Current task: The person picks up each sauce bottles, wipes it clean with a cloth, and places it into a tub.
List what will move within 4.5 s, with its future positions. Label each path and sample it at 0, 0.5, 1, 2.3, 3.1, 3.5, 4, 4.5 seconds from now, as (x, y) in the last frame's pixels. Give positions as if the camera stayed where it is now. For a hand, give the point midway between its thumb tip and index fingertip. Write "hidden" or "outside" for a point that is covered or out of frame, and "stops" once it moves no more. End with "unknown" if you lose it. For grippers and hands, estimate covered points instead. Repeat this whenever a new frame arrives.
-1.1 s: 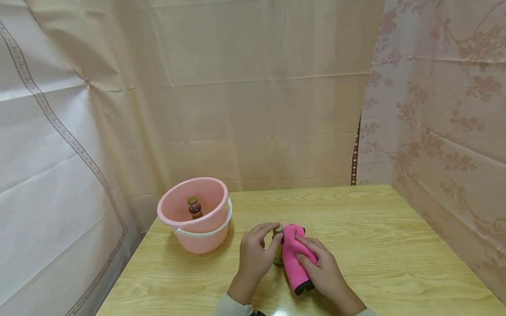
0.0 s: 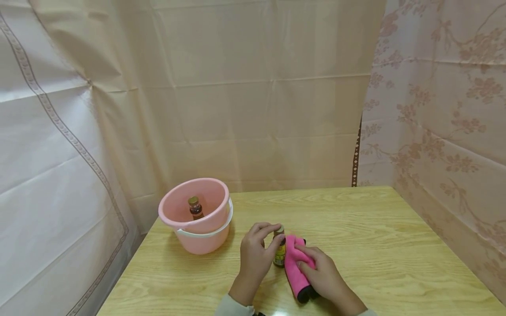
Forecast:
pink cloth with black edge: (299, 267) (298, 267) (298, 265) (298, 255) (298, 260) (298, 265) stops

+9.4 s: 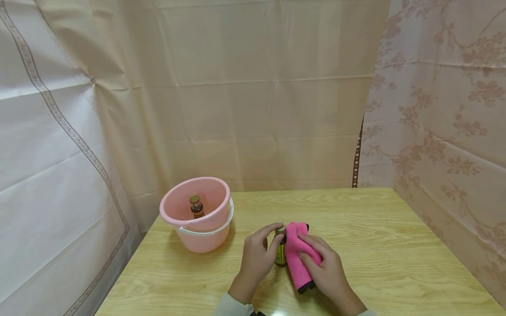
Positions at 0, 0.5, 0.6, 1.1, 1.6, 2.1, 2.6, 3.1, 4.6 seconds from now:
pink cloth with black edge: (300, 256) (299, 258) (299, 258) (300, 264) (300, 268) (300, 268) (300, 258) (299, 257) (299, 268)
right hand: (300, 243) (298, 244) (298, 244) (297, 248) (297, 253) (297, 251) (299, 245) (299, 243) (296, 252)

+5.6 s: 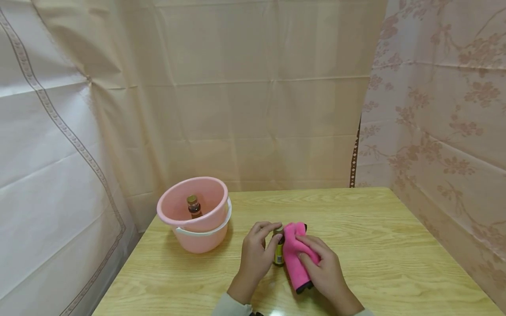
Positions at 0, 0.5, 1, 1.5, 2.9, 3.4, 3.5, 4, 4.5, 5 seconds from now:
pink cloth with black edge: (298, 256) (298, 256) (297, 261) (298, 267) (297, 259) (298, 258) (297, 258) (297, 264) (297, 267) (297, 268)

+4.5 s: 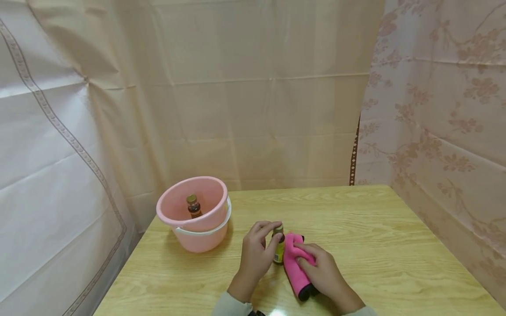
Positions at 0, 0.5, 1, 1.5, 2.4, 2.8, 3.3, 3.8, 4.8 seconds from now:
pink cloth with black edge: (297, 266) (298, 267) (297, 266) (298, 257) (297, 256) (297, 259) (296, 264) (297, 267) (298, 258)

